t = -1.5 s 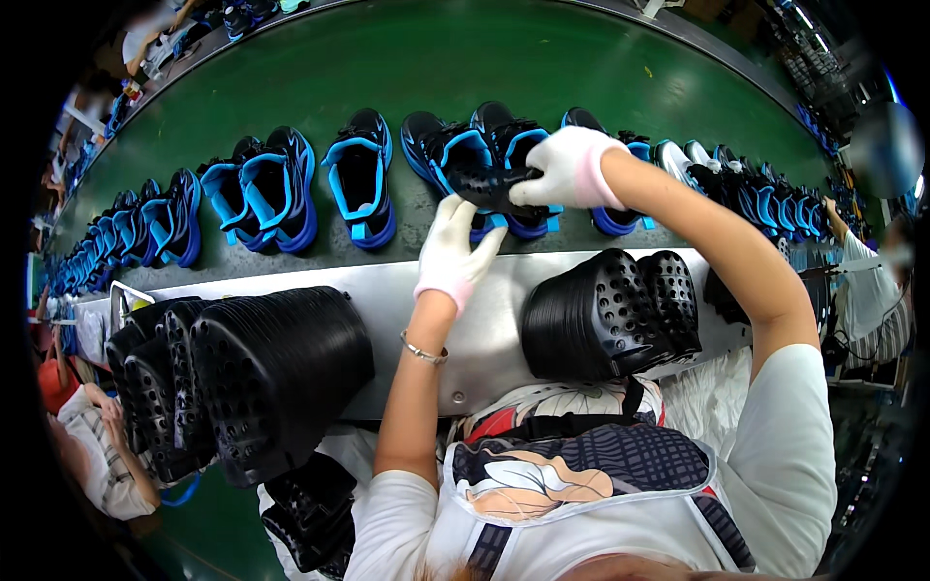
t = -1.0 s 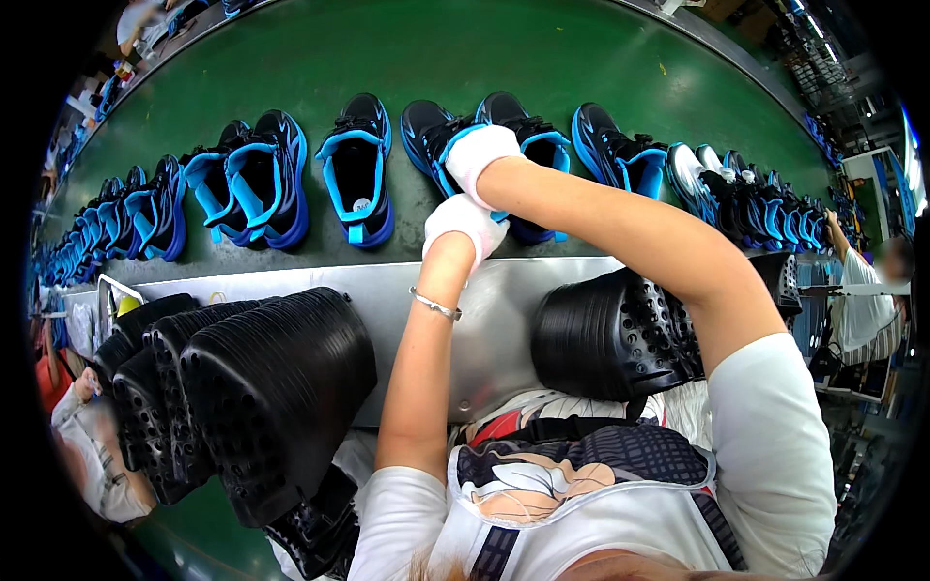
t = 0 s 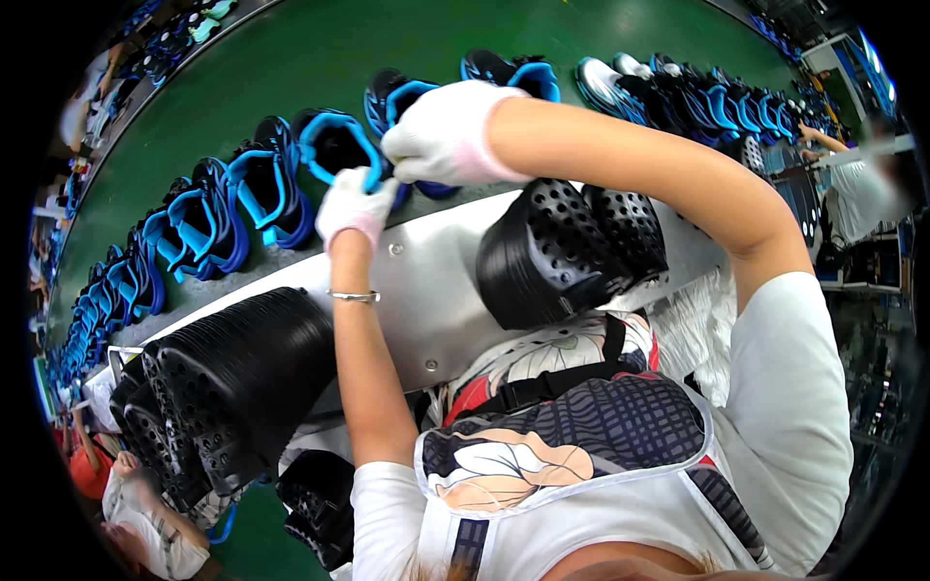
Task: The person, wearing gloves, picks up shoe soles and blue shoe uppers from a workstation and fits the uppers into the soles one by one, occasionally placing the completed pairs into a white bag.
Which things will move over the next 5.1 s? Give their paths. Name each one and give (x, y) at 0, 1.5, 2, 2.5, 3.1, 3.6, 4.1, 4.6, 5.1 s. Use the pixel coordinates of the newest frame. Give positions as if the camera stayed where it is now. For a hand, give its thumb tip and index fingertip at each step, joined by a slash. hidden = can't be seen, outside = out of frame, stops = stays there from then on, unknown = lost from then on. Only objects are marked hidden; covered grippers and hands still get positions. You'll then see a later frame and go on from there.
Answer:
black perforated shoe insert: (567, 240) (464, 225) (406, 187) (432, 146) hidden hidden hidden hidden hidden
black perforated shoe insert: (629, 225) (629, 225) (629, 225) (629, 225) (629, 225) (629, 225) (629, 225) (629, 225) (645, 209)
black and blue sneaker: (340, 151) (289, 176) stops
black and blue sneaker: (400, 110) (400, 110) (400, 110) (372, 134) (377, 135) (371, 136) (361, 139) (348, 143) (312, 162)
left hand: (391, 185)/(368, 181) (386, 180)/(459, 148) (361, 163)/(373, 157) (419, 188)/(403, 168) (452, 173)/(440, 171) (457, 176)/(438, 172) (446, 178)/(428, 178) (373, 182)/(355, 167) (447, 174)/(443, 162)
right hand: (405, 175)/(418, 164) (548, 274)/(534, 214) (442, 206)/(478, 177) (453, 153)/(493, 134) (397, 144)/(407, 132) (363, 131)/(382, 128) (383, 144)/(390, 141) (613, 165)/(615, 157) (669, 285)/(662, 246)

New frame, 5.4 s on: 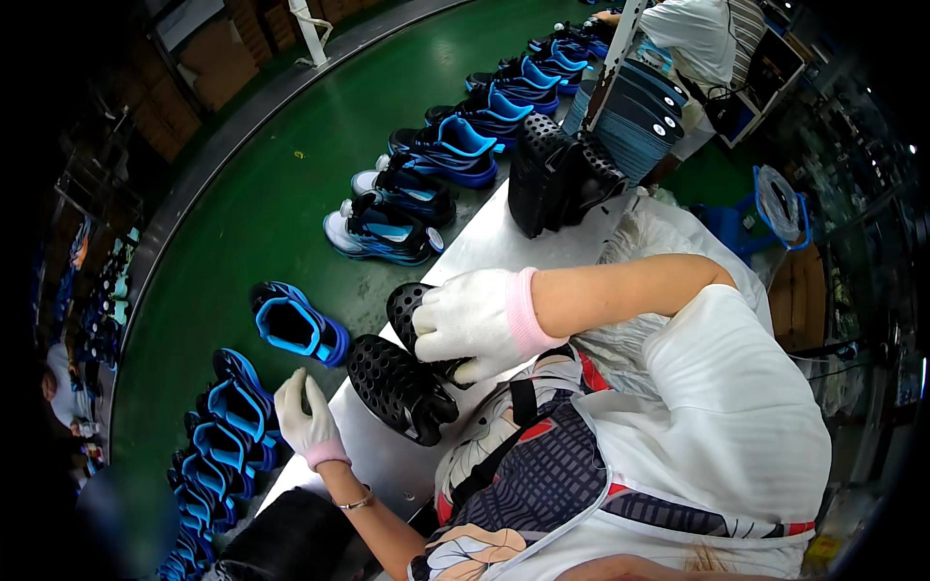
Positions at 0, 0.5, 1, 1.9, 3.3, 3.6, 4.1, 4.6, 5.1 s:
black perforated shoe insert: (413, 312) (269, 373) (281, 393) (285, 324) hidden hidden hidden hidden hidden
black perforated shoe insert: (395, 386) (395, 386) (395, 386) (395, 386) (395, 386) (410, 362) (370, 362) (415, 354) (422, 349)
black and blue sneaker: (298, 322) (298, 322) (298, 322) (266, 333) (267, 353) stops
left hand: (307, 382)/(301, 374) (236, 425)/(284, 348) (269, 402)/(264, 373) (328, 341)/(321, 337) (302, 364)/(293, 364) (305, 356)/(291, 351) (284, 350)/(328, 303) (376, 332)/(365, 301) (377, 318)/(354, 298)
right hand: (459, 366)/(443, 348) (341, 410)/(321, 387) (309, 397)/(318, 354) (273, 333)/(293, 306) (429, 358)/(426, 341) (463, 378)/(435, 358) (436, 375)/(387, 354) (488, 384)/(465, 363) (483, 356)/(451, 334)

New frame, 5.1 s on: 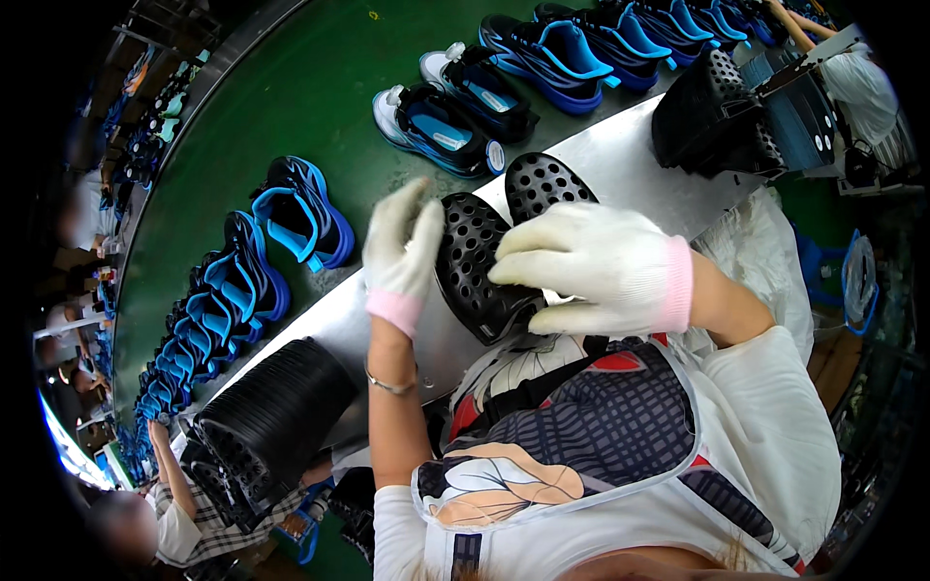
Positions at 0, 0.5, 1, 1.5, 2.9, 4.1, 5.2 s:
small black perforated shoe insert: hidden hidden hidden hidden hidden (399, 363) (421, 364)
small black shoe with silver toe: (433, 132) (428, 136) (424, 146) (382, 172) stops
left hand: (436, 209)/(417, 178) (381, 94)/(382, 101) (380, 128)/(371, 126) (401, 243)/(400, 230) (384, 543)/(362, 534) (445, 370)/(424, 353) (368, 540)/(347, 536)
right hand: (544, 309)/(518, 270) (622, 246)/(617, 216) (652, 207)/(648, 187) (638, 206)/(630, 194) (608, 132)/(587, 123) (622, 157)/(601, 148) (607, 172)/(588, 165)

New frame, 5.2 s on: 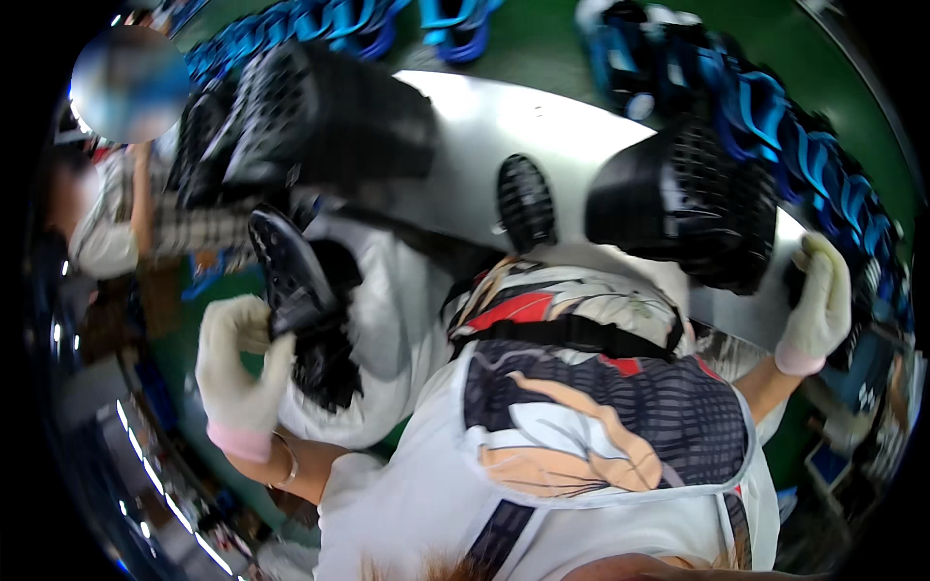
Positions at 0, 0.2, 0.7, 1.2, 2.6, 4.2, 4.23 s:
small black perforated shoe insert: (526, 200) (526, 200) (526, 200) (526, 200) (526, 200) (536, 228) (537, 235)
small black perforated shoe insert: (292, 270) (523, 158) (761, 108) (667, 58) (639, 33) hidden hidden
small black shoe with silver toe: (674, 58) (674, 58) (674, 58) (674, 58) (628, 37) (617, 44) (617, 44)
left hand: (281, 337)/(264, 312) (464, 258)/(459, 213) (681, 169)/(714, 130) (642, 46)/(669, 30) (667, 109)/(658, 98) (547, 216)/(521, 171) (549, 224)/(521, 179)
right hand: (821, 257)/(812, 237) (805, 232)/(798, 203) (795, 145)/(758, 138) (741, 70)/(707, 85) (655, 45)/(683, 62) (634, 174)/(652, 163) (629, 181)/(647, 169)

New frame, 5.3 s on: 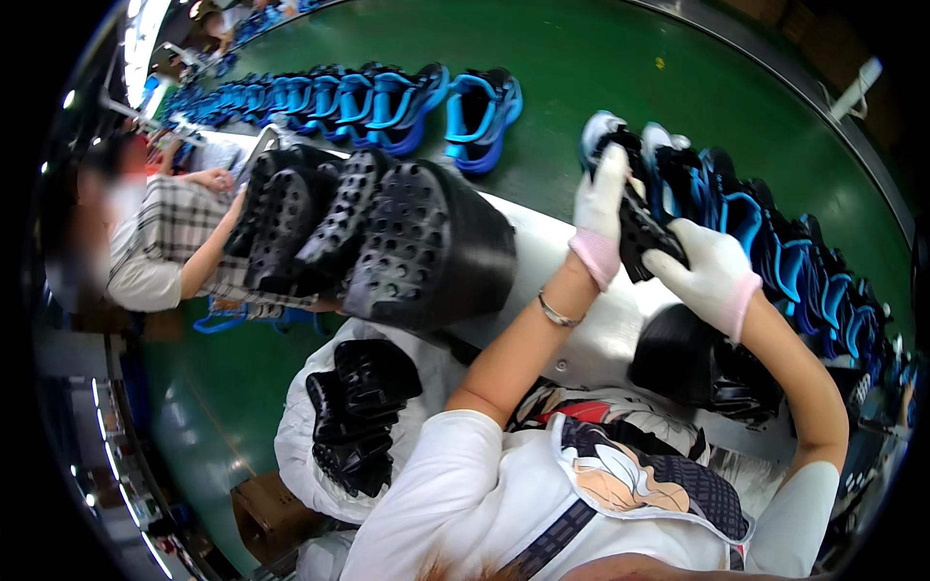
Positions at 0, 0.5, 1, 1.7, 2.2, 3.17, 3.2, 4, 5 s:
black perforated shoe insert: hidden hidden hidden hidden hidden (696, 305) (694, 307) (677, 217) (665, 173)
small black perforated shoe insert: (641, 229) (636, 184) (608, 162) hidden hidden hidden hidden hidden hidden
small black shoe with silver toe: (607, 141) (602, 159) (596, 165) (592, 168) (544, 127) (525, 131) stops
black and blue sneaker: (728, 224) (728, 224) (728, 224) (728, 224) (728, 224) (728, 224) (728, 224) (728, 224) (641, 145)
left hand: (609, 148)/(626, 171) (624, 218)/(619, 207) (634, 218)/(623, 215) (626, 222)/(620, 227) (577, 176)/(561, 173) (645, 236)/(645, 220) (644, 237)/(645, 222) (666, 205)/(650, 173) (665, 216)/(661, 202)
right hand: (649, 258)/(672, 255) (662, 201)/(688, 205) (629, 173)/(637, 169) (604, 164)/(613, 164) (698, 213)/(709, 213) (735, 364)/(748, 333) (741, 365)/(754, 333) (692, 266)/(704, 231) (678, 170)/(704, 175)

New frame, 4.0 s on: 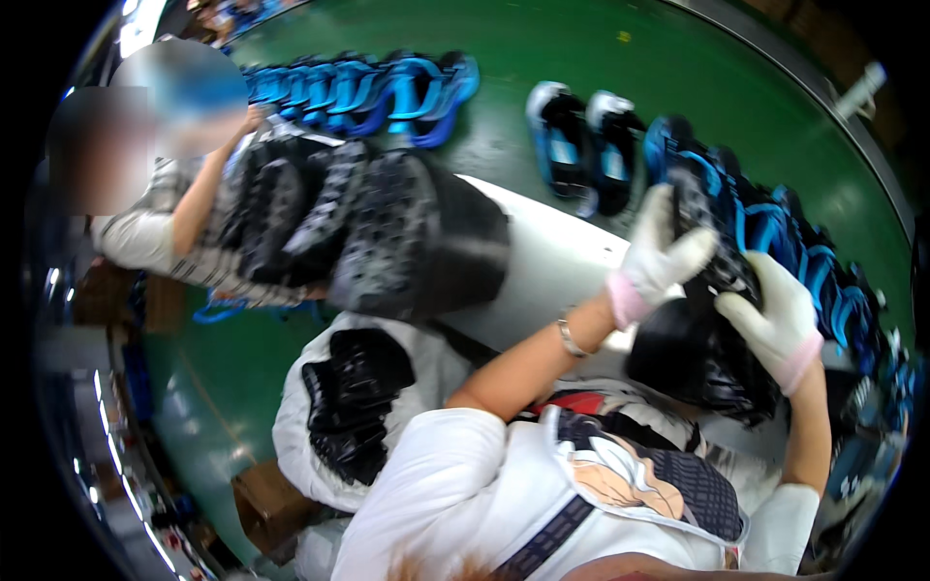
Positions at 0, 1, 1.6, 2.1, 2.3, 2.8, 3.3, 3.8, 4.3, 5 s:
black perforated shoe insert: (709, 240) (703, 185) hidden hidden hidden hidden hidden hidden hidden hidden
black perforated shoe insert: (789, 344) (789, 344) (789, 344) (789, 344) (789, 344) (799, 392) (819, 401) (798, 321) (759, 261) hidden
black and blue sneaker: (674, 153) (678, 163) (664, 167) (664, 156) (665, 168) (657, 168) stops
black and blue sneaker: (740, 219) (740, 219) (740, 219) (740, 219) (740, 219) (740, 219) (740, 219) (740, 219) (740, 219) (708, 184)
left hand: (709, 236)/(695, 199) (697, 238)/(694, 222) (690, 241)/(676, 239) (688, 231)/(669, 221) (678, 230)/(655, 227) (701, 246)/(704, 220) (726, 279)/(727, 256) (767, 293)/(781, 274) (744, 256)/(745, 254) (716, 268)/(700, 255)
right hand: (728, 303)/(742, 266) (717, 194)/(741, 201) (672, 162)/(674, 165) (694, 201)/(700, 198) (787, 298)/(782, 285) (768, 425)/(787, 400) (792, 435)/(816, 410) (782, 381)/(798, 332) (764, 302)/(777, 301) (718, 217)/(727, 224)

